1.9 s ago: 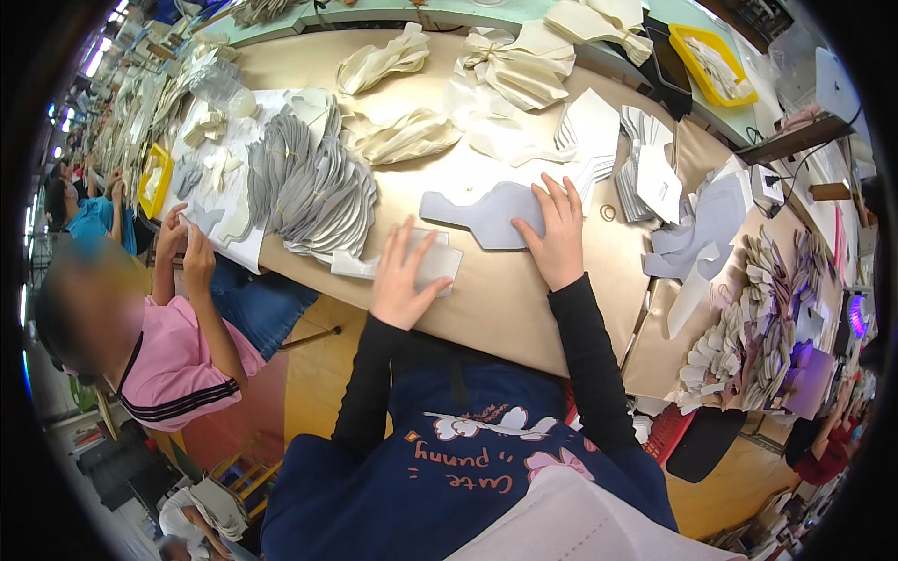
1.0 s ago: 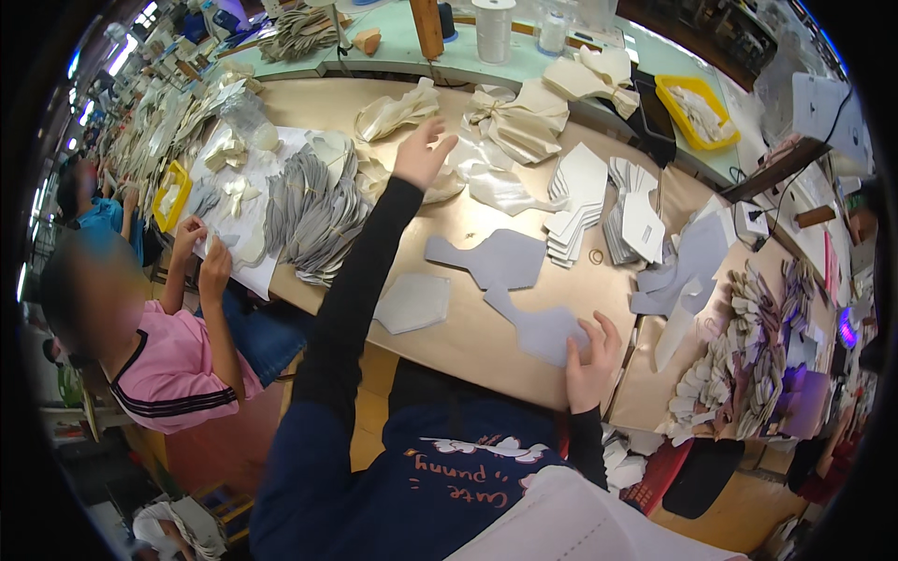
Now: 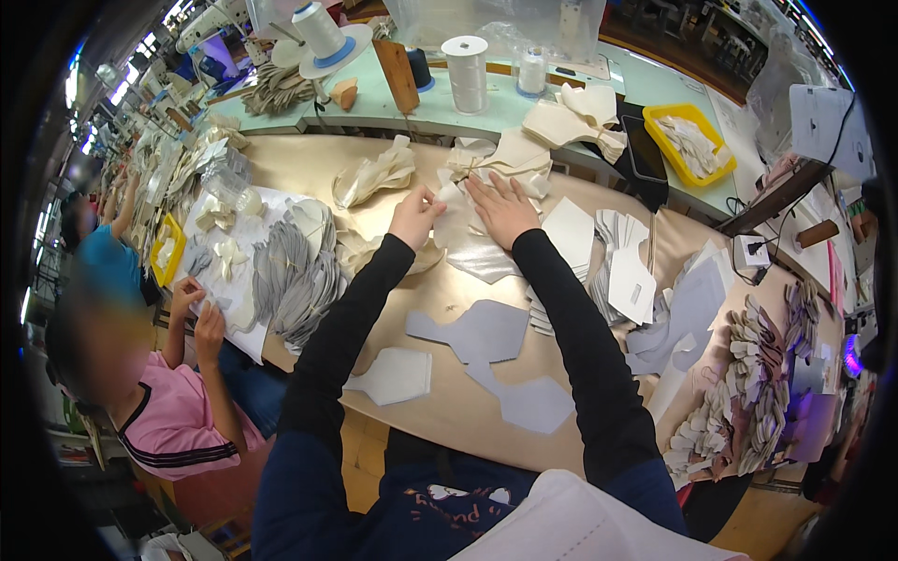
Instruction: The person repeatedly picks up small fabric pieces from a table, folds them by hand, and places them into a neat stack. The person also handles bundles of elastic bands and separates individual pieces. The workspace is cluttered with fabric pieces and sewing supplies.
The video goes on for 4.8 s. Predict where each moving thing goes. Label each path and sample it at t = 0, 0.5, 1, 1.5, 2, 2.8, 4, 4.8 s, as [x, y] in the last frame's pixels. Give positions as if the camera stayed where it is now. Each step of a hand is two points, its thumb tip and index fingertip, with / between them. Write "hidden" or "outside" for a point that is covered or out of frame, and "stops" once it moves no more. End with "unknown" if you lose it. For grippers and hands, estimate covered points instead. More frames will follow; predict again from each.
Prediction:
thin glossy cream piece: [470, 238] [394, 243] [491, 412] [520, 457] [533, 457] [555, 473] [394, 249] [414, 246]
twisted bundle of glossy cream pieces: [418, 258] [418, 258] [418, 258] [418, 258] [418, 258] [402, 248] [388, 263] [407, 257]
left hand: [441, 206]/[433, 206] [358, 238]/[358, 213] [451, 380]/[440, 341] [485, 442]/[501, 429] [490, 431]/[497, 420] [405, 268]/[391, 252] [407, 276]/[402, 267] [398, 257]/[392, 249]

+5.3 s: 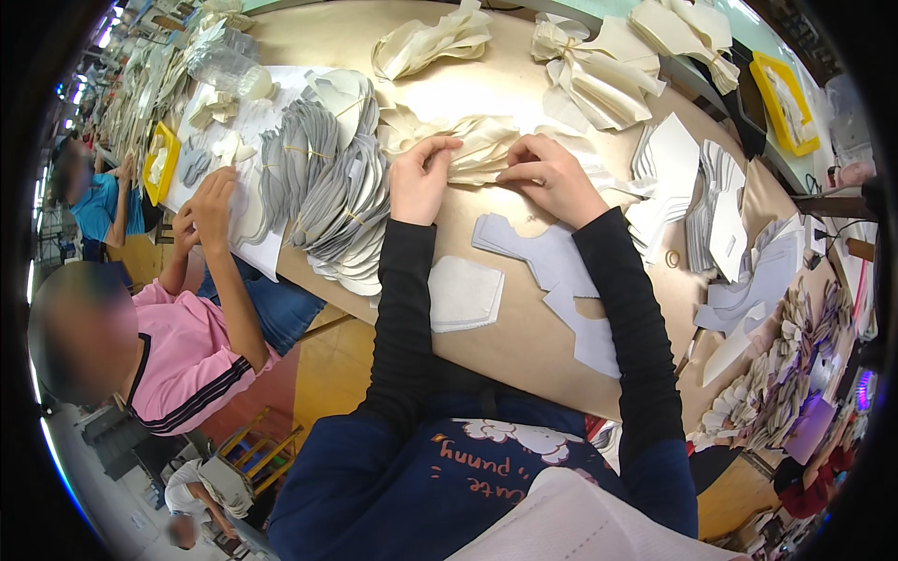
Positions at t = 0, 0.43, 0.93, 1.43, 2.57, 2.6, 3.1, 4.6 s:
loose bundle of glossy cream pieces: [431, 42] [431, 42] [431, 42] [431, 42] [626, 108] [638, 124] [614, 279] [590, 312]
left hand: [448, 155]/[453, 148] [449, 150]/[449, 142] [458, 155]/[455, 136] [470, 142]/[454, 120] [492, 179]/[492, 159] [504, 188]/[506, 164] [578, 288]/[612, 240] [565, 332]/[578, 286]
right hand: [513, 186]/[503, 179] [515, 178]/[503, 171] [514, 165]/[498, 145] [513, 133]/[512, 118] [645, 102]/[629, 64] [663, 130]/[650, 86] [603, 347]/[626, 310] [619, 373]/[609, 340]

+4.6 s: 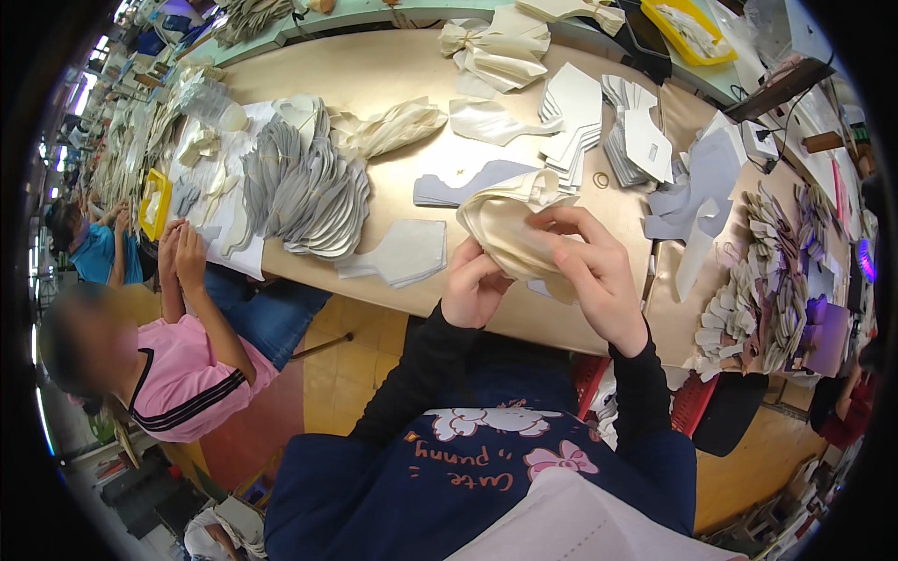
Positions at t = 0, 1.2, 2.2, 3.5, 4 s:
loose bundle of glossy cream pieces: [516, 224] [588, 265] [613, 250] [607, 250] [640, 241]
left hand: [496, 245]/[508, 215] [548, 260]/[548, 238] [498, 260]/[510, 257] [519, 245]/[516, 237] [597, 329]/[591, 246]
right hand: [547, 258]/[527, 230] [591, 267]/[586, 239] [634, 242]/[632, 228] [637, 246]/[635, 231] [652, 258]/[644, 238]

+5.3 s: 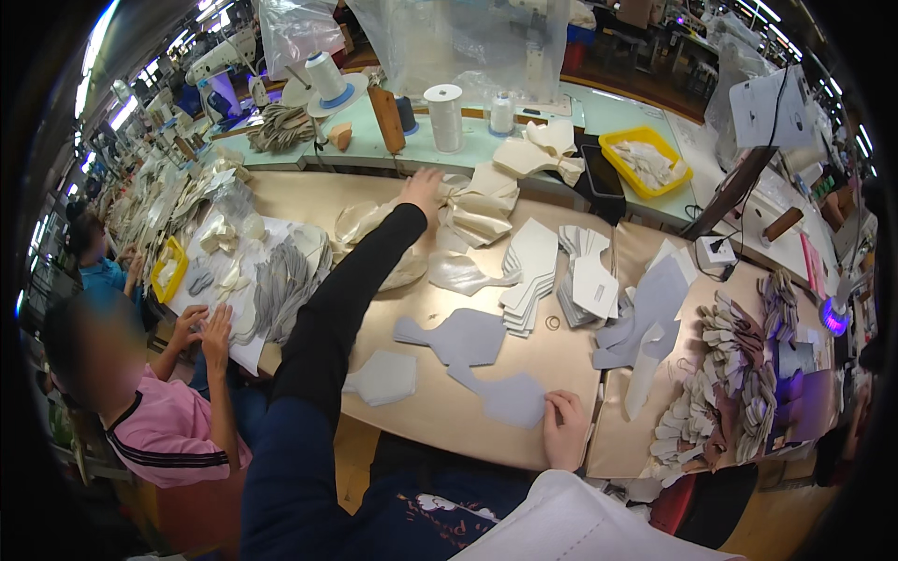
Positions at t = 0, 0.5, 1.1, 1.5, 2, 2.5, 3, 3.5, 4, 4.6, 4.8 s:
tied fan-shaped cream fabric bundle: [476, 208] [474, 206] [443, 164] [458, 179] [518, 106] [522, 127] [522, 127] [522, 127] [522, 127] hidden hidden
cream paddle-shaped fabric piece: hidden hidden hidden hidden hidden hidden hidden hidden hidden [526, 375] [582, 418]
cream paddle-shaped fabric piece: hidden hidden hidden hidden hidden hidden hidden hidden hidden [484, 352] [489, 372]
left hand: [435, 198]/[442, 172] [445, 192]/[451, 177] [411, 155]/[433, 133] [436, 155]/[452, 140] [487, 125]/[503, 119] [537, 188]/[547, 165] [519, 175]/[530, 167] [515, 158]/[522, 152] [439, 221]/[446, 209] [462, 361]/[473, 349] [461, 383]/[474, 367]
right hand: [550, 404]/[550, 399] [549, 404]/[549, 399] [547, 403]/[547, 397] [547, 405]/[547, 400] [546, 410]/[547, 405] [547, 413]/[547, 407] [547, 414]/[548, 407] [541, 271]/[540, 260] [520, 181]/[522, 170] [539, 376]/[554, 349] [596, 406]/[614, 380]

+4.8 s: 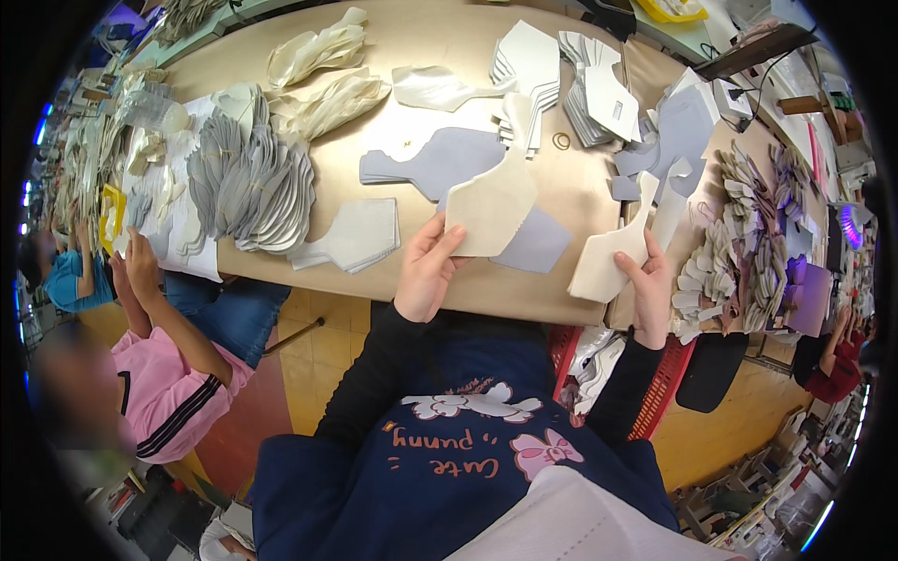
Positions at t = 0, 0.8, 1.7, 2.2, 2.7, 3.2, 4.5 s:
cream paddle-shaped fabric piece: [490, 206] [528, 232] [511, 233] [510, 248] [458, 281] [380, 321] [298, 264]
glossy cream paddle-shaped piece: hidden hidden hidden hidden [543, 268] [595, 303] [568, 323]
left hand: [457, 225]/[468, 202] [517, 275]/[523, 231] [510, 258]/[509, 247] [499, 266]/[499, 267] [410, 268]/[417, 273] [352, 310]/[348, 309] [292, 229]/[293, 215]
right hand: [618, 246]/[634, 217] [529, 257]/[533, 225] [517, 258]/[525, 249] [511, 262]/[514, 238] [580, 245]/[569, 236] [612, 275]/[602, 266] [583, 295]/[581, 286]

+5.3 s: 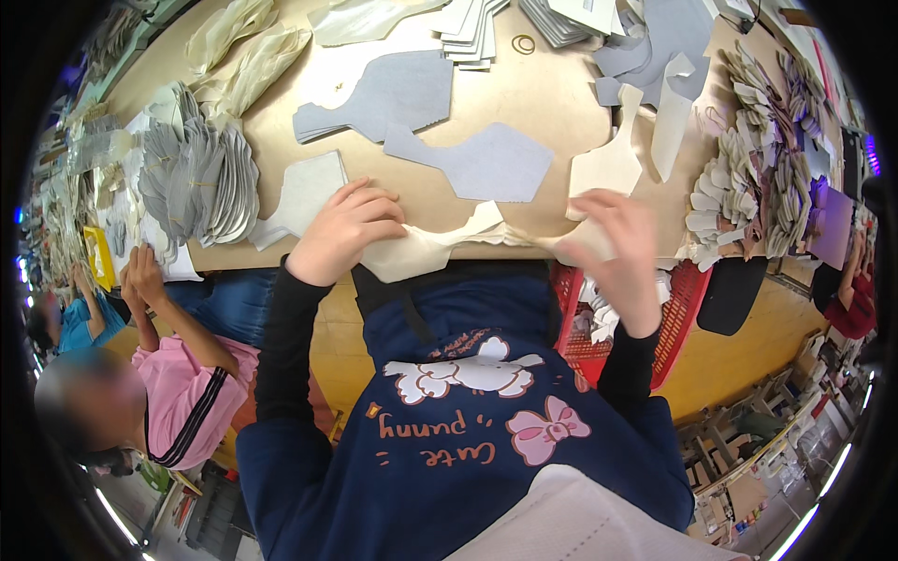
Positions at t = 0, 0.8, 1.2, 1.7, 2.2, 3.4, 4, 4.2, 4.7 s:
single grey-blue fabric piece: [497, 163] [497, 163] [497, 163] [497, 163] [497, 163] [500, 168] [501, 188] stops
cream paddle-shaped fabric piece: [605, 170] [605, 170] [605, 170] [605, 170] [644, 175] stops
cream paddle-shaped fabric piece: [404, 254] [385, 251] [383, 251] [382, 249] [465, 233] [542, 102] [539, 109] [527, 112] [540, 119]
glossy cream paddle-shaped piece: [585, 244] [601, 250] [680, 232] [664, 210] [690, 186] stops
left hand: [374, 235]/[397, 231] [495, 248]/[490, 241] [490, 243]/[483, 236] [491, 240]/[486, 184] [463, 256]/[450, 240] [496, 215]/[510, 179] [483, 180]/[492, 154] [418, 127]/[418, 114] [497, 125]/[519, 106]
right hand: [568, 241]/[579, 200] [523, 256]/[537, 258] [676, 231]/[673, 231] [603, 161]/[624, 127] [619, 215]/[620, 190] [574, 109]/[586, 76] [572, 113]/[577, 95] [564, 120]/[563, 112] [579, 127]/[563, 110]

